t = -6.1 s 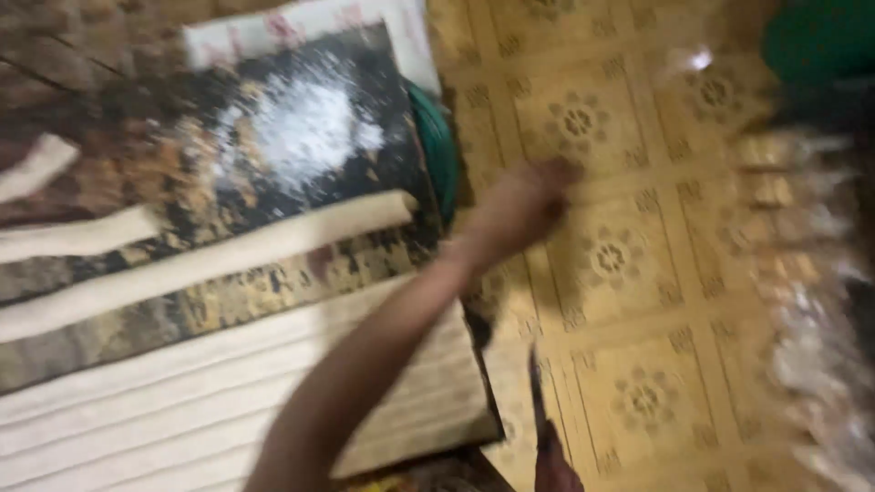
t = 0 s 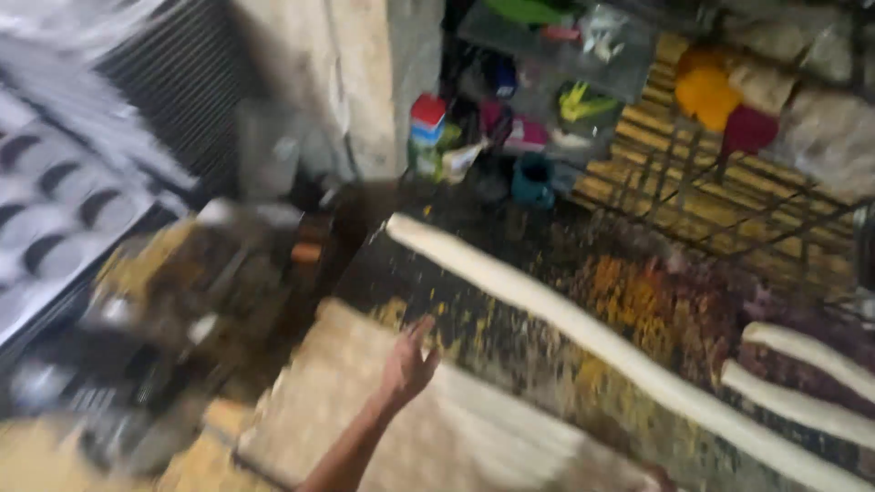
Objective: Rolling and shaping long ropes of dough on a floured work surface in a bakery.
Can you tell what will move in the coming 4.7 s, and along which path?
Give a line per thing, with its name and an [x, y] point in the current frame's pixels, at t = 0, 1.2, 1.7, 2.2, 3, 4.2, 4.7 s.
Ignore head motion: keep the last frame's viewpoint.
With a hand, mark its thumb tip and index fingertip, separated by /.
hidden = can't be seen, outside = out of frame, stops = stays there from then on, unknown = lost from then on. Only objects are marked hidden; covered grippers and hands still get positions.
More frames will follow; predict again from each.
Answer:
long dough rope: [615, 353] [636, 402] outside [765, 488] [679, 444] [639, 425] [720, 461]
left hand: [435, 349]/[433, 321] [443, 332]/[438, 297] [521, 382]/[537, 353] [512, 362]/[523, 329] [482, 295]/[479, 260] [424, 272]/[422, 239] [388, 301]/[391, 296]
right hand: [599, 477]/[627, 446] [683, 435]/[693, 400] [647, 461]/[661, 434] [556, 386]/[572, 359] [502, 315]/[532, 289] [429, 285]/[448, 264] [422, 345]/[430, 335]

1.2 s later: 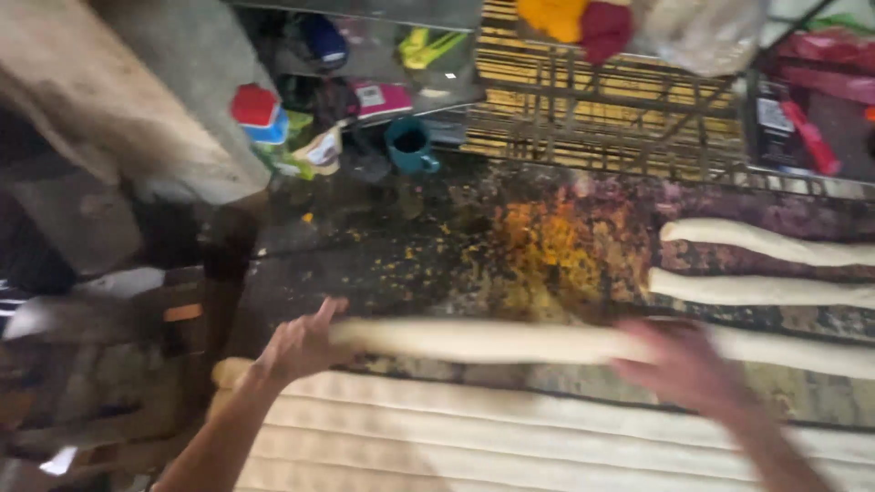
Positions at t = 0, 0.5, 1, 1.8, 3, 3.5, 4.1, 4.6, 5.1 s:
long dough rope: [574, 343] [737, 389] [705, 389] [620, 378] [577, 379] [658, 388] [560, 379] [548, 380] [513, 355]
left hand: [357, 346]/[342, 307] [458, 364]/[467, 327] [444, 347]/[445, 308] [389, 289]/[372, 253] [318, 284]/[303, 248] [281, 338]/[283, 330] [131, 335]/[123, 324] [310, 279]/[286, 243] [301, 274]/[288, 235]
right hand: [622, 366]/[625, 325] [599, 393]/[607, 359] [492, 359]/[500, 325] [418, 302]/[441, 263] [329, 297]/[344, 265] [339, 368]/[347, 352] [596, 397]/[613, 358] [386, 314]/[397, 277] [353, 297]/[367, 261]

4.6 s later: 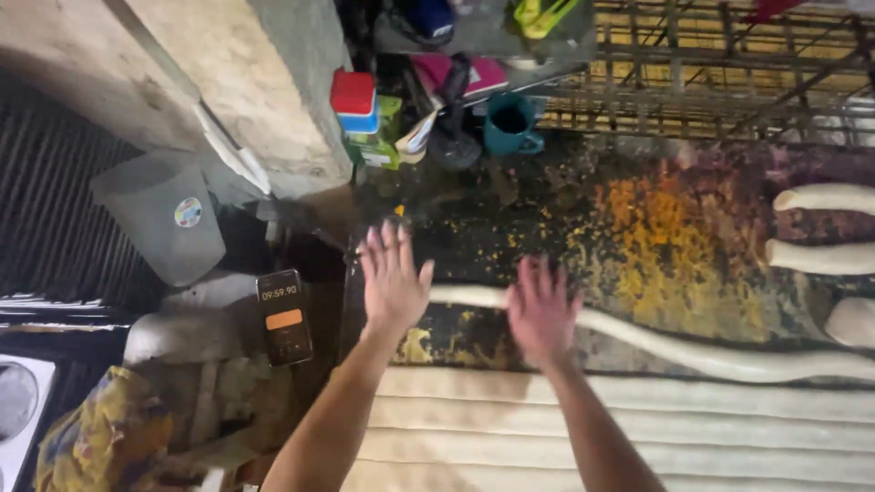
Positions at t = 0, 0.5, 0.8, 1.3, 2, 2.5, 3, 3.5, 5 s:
long dough rope: [711, 359] [670, 330] [701, 336] [696, 329] [810, 349] outside [856, 354] [852, 363] outside
left hand: [433, 268]/[404, 232] [426, 264]/[408, 223] [408, 323]/[409, 286] [404, 350]/[403, 312] [381, 356]/[384, 332] [584, 368]/[593, 345] [552, 387]/[555, 347] [437, 368]/[446, 341] [671, 380]/[681, 343]
right hand: [510, 299]/[522, 260] [474, 284]/[486, 245] [478, 335]/[482, 299] [407, 360]/[413, 318] [440, 356]/[431, 339] [630, 373]/[628, 348] [632, 378]/[636, 351] [524, 363]/[519, 350] [719, 388]/[718, 355]

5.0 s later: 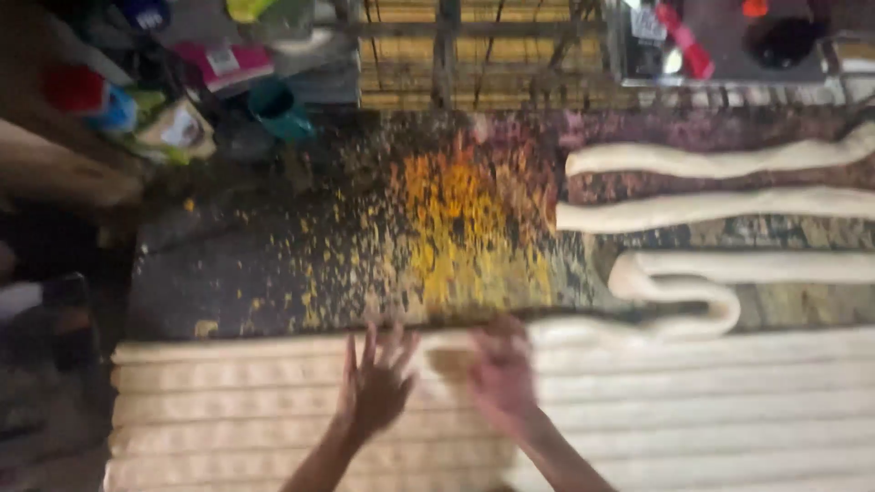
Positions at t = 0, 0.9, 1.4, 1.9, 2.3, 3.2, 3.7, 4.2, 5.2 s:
long dough rope: [643, 331] [661, 344] [686, 335] [701, 330] [700, 327] [759, 317] [777, 334] [763, 325] [809, 310]
left hand: [413, 357]/[418, 319] [493, 352]/[497, 325] [499, 349]/[509, 324] [518, 312]/[503, 277] [486, 332]/[494, 298] [580, 323]/[570, 284] [592, 384]/[589, 336] [504, 372]/[509, 333] [649, 327]/[636, 290]
right hand: [466, 359]/[455, 328] [738, 278]/[747, 267] [690, 352]/[691, 325] [553, 324]/[560, 283] [512, 352]/[515, 305] [600, 311]/[594, 275] [652, 351]/[651, 318] [594, 365]/[582, 330] [680, 315]/[685, 280]

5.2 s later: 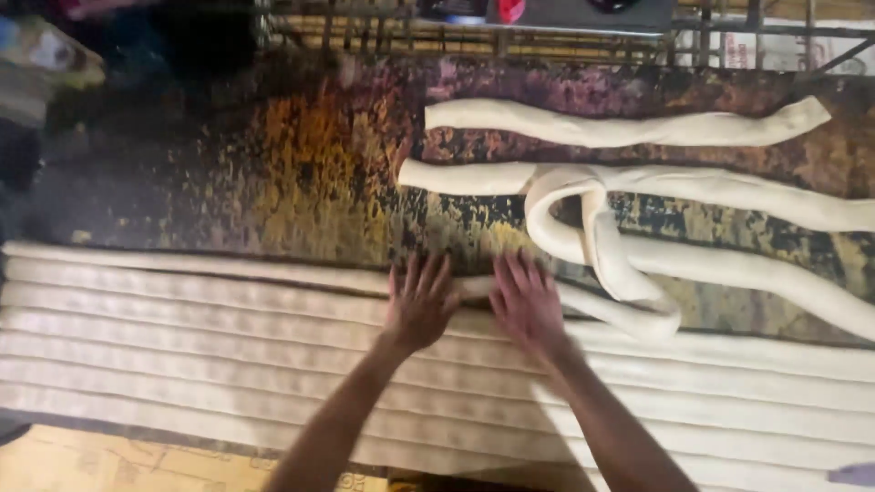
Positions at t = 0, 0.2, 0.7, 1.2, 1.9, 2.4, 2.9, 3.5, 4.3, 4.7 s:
long dough rope: [615, 314] [600, 321] [583, 325] [612, 334] outside [723, 326] [746, 334] [709, 317] [815, 340] [829, 355]
left hand: [454, 309]/[444, 270] [418, 334]/[422, 297] [418, 318]/[416, 277] [469, 319]/[471, 306] [768, 347]/[757, 298] [562, 336]/[566, 306] [593, 318]/[599, 277] [549, 319]/[546, 281] [495, 337]/[494, 312] [647, 364]/[670, 331]
right hand: [493, 302]/[500, 267] [462, 344]/[466, 299] [429, 306]/[434, 269] [662, 283]/[684, 248] outside [741, 350]/[744, 307] [646, 337]/[663, 290] [576, 310]/[580, 273] [717, 344]/[724, 320] [748, 341]/[745, 332]

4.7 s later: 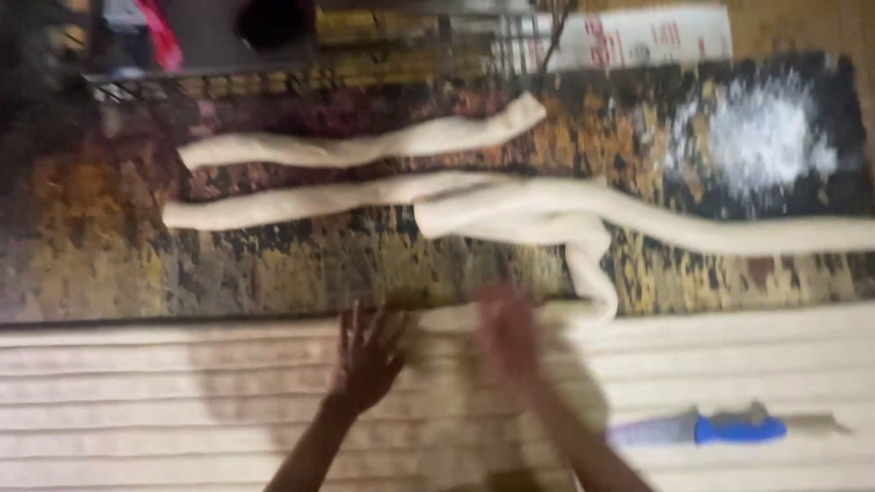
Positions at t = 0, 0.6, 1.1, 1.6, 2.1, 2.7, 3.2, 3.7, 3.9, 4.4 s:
long dough rope: [547, 314] [503, 307] [514, 300] [577, 300] [573, 314] [591, 287] [623, 252] [653, 212] [640, 198] [573, 215]
left hand: [399, 347]/[407, 313] [389, 317]/[380, 278] [385, 331]/[385, 304] [495, 335]/[489, 295] [495, 339]/[481, 304] [484, 307]/[467, 261] [547, 290]/[539, 270] [763, 240]/[753, 219] [803, 221]/[767, 196] [577, 295]/[525, 233]
right hand: [482, 311]/[482, 303] [403, 323]/[398, 281] [534, 325]/[544, 279] [607, 323]/[608, 286] [529, 339]/[527, 299] [509, 292]/[510, 258] [597, 227]/[595, 213] [601, 257]/[599, 232] [590, 257]/[592, 227] [567, 247]/[561, 212]

